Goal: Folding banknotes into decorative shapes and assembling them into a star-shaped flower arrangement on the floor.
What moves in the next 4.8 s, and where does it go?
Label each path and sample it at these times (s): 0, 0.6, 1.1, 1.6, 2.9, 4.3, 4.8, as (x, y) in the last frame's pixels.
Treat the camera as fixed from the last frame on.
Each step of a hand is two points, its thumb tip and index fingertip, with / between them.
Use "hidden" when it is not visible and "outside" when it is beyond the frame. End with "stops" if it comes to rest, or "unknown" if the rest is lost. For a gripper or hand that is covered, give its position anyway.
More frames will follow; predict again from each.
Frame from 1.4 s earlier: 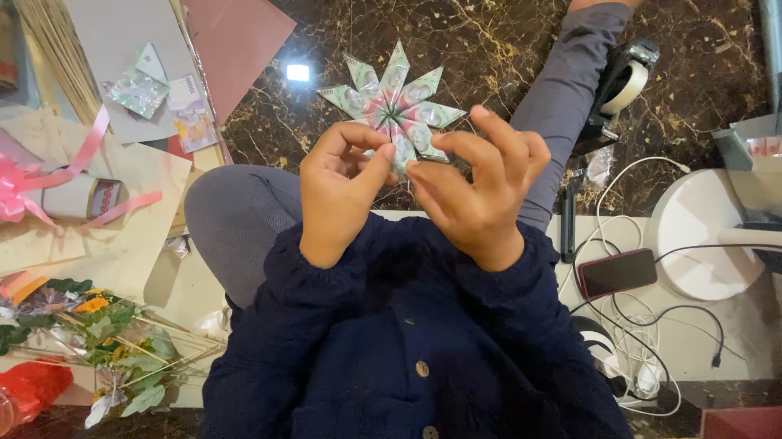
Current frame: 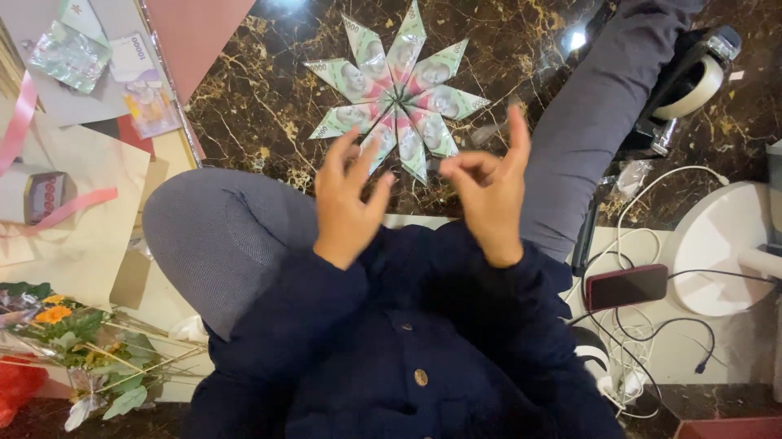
small piece of clear tape: (435, 167) (402, 91) (398, 92) (399, 95) hidden hidden hidden
left hand: (392, 173)/(381, 140) (387, 96)/(388, 86) (381, 94)/(378, 74) (385, 97)/(383, 78) (385, 107)/(385, 85) (370, 105)/(382, 104) (390, 147)/(397, 101)
right hand: (442, 167)/(519, 111) (421, 95)/(465, 31) (417, 99)/(456, 36) (419, 100)/(446, 46) (415, 111)/(436, 60) (443, 117)/(473, 54) (428, 137)/(448, 79)

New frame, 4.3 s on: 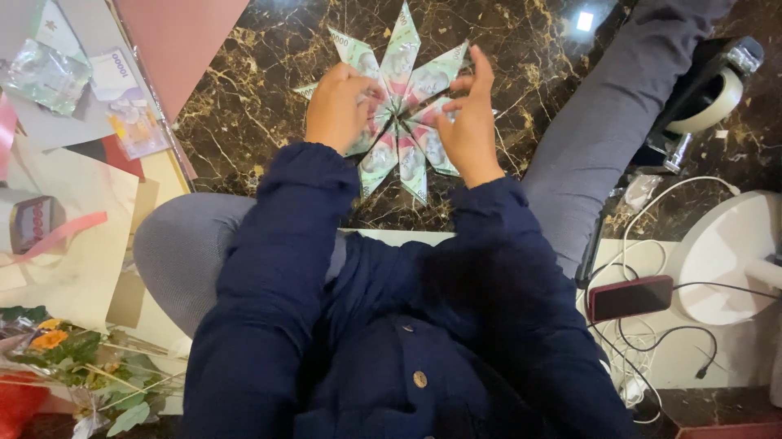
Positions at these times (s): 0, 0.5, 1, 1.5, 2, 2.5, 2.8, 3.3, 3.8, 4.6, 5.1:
small piece of clear tape: hidden hidden hidden hidden hidden hidden hidden (435, 127) (485, 237) (545, 320) (565, 355)
left hand: (364, 105)/(377, 104) (387, 148)/(393, 100) (388, 141)/(396, 98) (401, 151)/(390, 90) (399, 142)/(389, 90) (402, 138)/(389, 90) (403, 136)/(390, 89) (437, 126)/(430, 97) (479, 239)/(475, 229) (533, 364)/(542, 375) (580, 391)/(568, 395)
right hand: (443, 118)/(475, 50) (427, 138)/(449, 78) (427, 137)/(443, 78) (428, 136)/(444, 78) (429, 137)/(443, 76) (429, 136)/(443, 78) (426, 136)/(444, 78) (439, 147)/(449, 91) (500, 256)/(559, 184) (560, 295)/(610, 259) (577, 344)/(642, 307)

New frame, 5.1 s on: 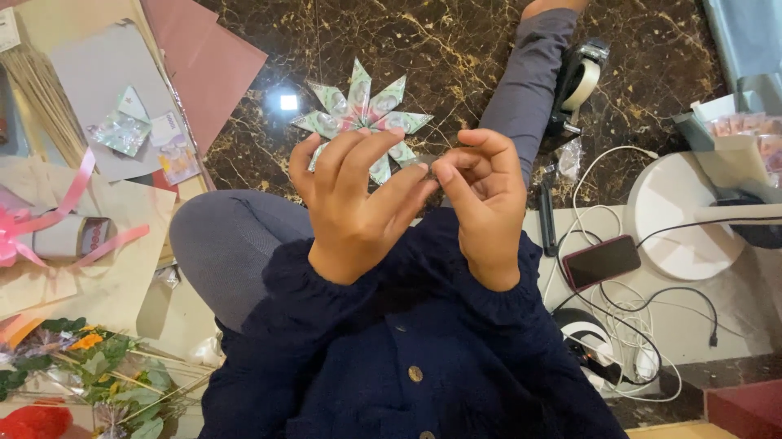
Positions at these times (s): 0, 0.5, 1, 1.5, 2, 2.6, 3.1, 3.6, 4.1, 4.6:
small piece of clear tape: (426, 165) (430, 178) (457, 150) (427, 196) (413, 161) (393, 143) (392, 142) (385, 144) (385, 147) (382, 164)
left hand: (433, 173)/(419, 164) (421, 188)/(414, 182) (379, 171)/(369, 149) (359, 249)/(351, 250) (321, 179)/(321, 190) (324, 136)/(333, 134) (326, 157)/(326, 146) (370, 144)/(369, 145) (368, 143)/(368, 144) (373, 160)/(373, 160)
right hand: (444, 174)/(464, 138) (443, 172)/(473, 130) (482, 149)/(497, 119) (435, 201)/(440, 200) (418, 164)/(422, 161) (405, 143)/(397, 142) (409, 144)/(400, 141) (402, 152)/(396, 147) (397, 152)/(402, 138) (380, 180)/(383, 156)

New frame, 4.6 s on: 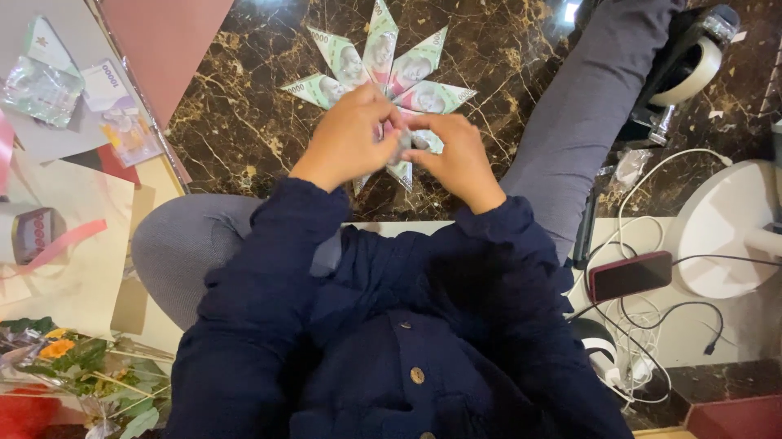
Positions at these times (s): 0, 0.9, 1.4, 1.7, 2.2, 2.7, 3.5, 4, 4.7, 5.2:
small piece of clear tape: (404, 139) (393, 105) (391, 105) (389, 105) (392, 104) (392, 102) (393, 101) hidden hidden hidden
left hand: (394, 136)/(393, 135) (385, 82)/(379, 83) (386, 83)/(382, 79) (386, 85)/(383, 81) (393, 82)/(390, 81) (392, 82)/(389, 79) (370, 105)/(381, 92) (371, 128)/(384, 97) stops
right hand: (400, 158)/(406, 124) (401, 116)/(417, 110) (395, 115)/(414, 111) (394, 115)/(413, 111) (394, 116)/(411, 111) (395, 114)/(410, 110) (397, 114)/(408, 106) (397, 116)/(404, 108) (397, 117)/(405, 112) (395, 115)/(408, 118)

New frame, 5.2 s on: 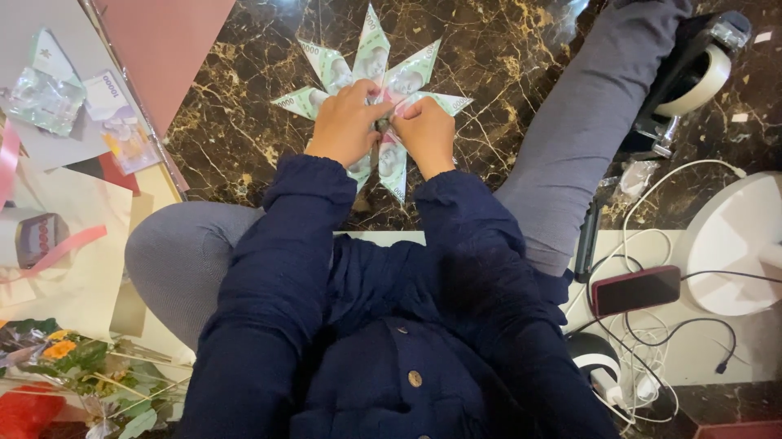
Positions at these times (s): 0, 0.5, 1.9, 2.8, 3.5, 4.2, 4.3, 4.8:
star of folded green banknotes: (380, 121) (378, 120) (378, 116) (377, 104) stops
left hand: (373, 134)/(388, 107) (381, 135)/(387, 108) (382, 140)/(387, 95) (352, 163)/(358, 146) (361, 164)/(364, 138) (365, 166)/(366, 139) (370, 170)/(366, 138) (374, 160)/(367, 125)
right hand: (397, 119)/(411, 123) (397, 120)/(410, 126) (404, 132)/(403, 111) (395, 168)/(389, 138) (393, 161)/(387, 132) (392, 168)/(387, 133) (391, 168)/(387, 132) (398, 179)/(396, 127)

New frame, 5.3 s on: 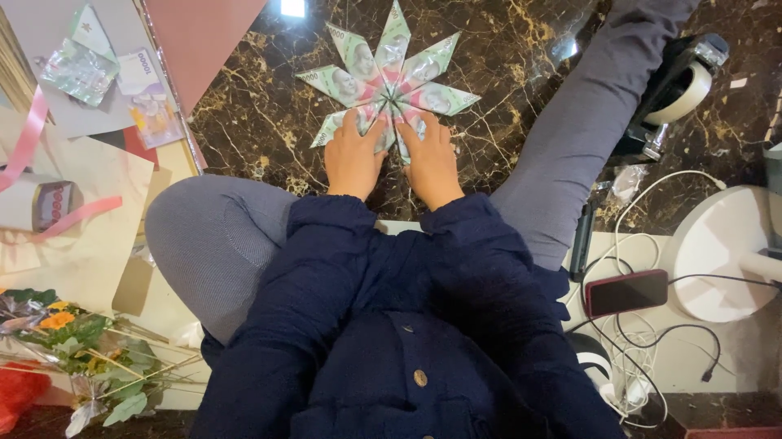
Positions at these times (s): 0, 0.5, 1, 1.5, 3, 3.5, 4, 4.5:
small piece of clear tape: hidden hidden hidden (464, 254) (482, 333) (498, 371) (500, 388) (491, 371)
left hand: (384, 151)/(380, 122) (384, 152)/(381, 123) (318, 106)/(359, 72) (419, 348)/(421, 231) (474, 352)/(475, 340) (481, 385)/(483, 391) (478, 362)/(496, 409) (472, 375)/(489, 393)
right hand: (407, 170)/(402, 124) (401, 169)/(400, 123) (437, 146)/(437, 115) (451, 242)/(475, 241) (487, 341)/(503, 336) (479, 375)/(530, 308) (483, 400)/(510, 377) (486, 352)/(506, 354)

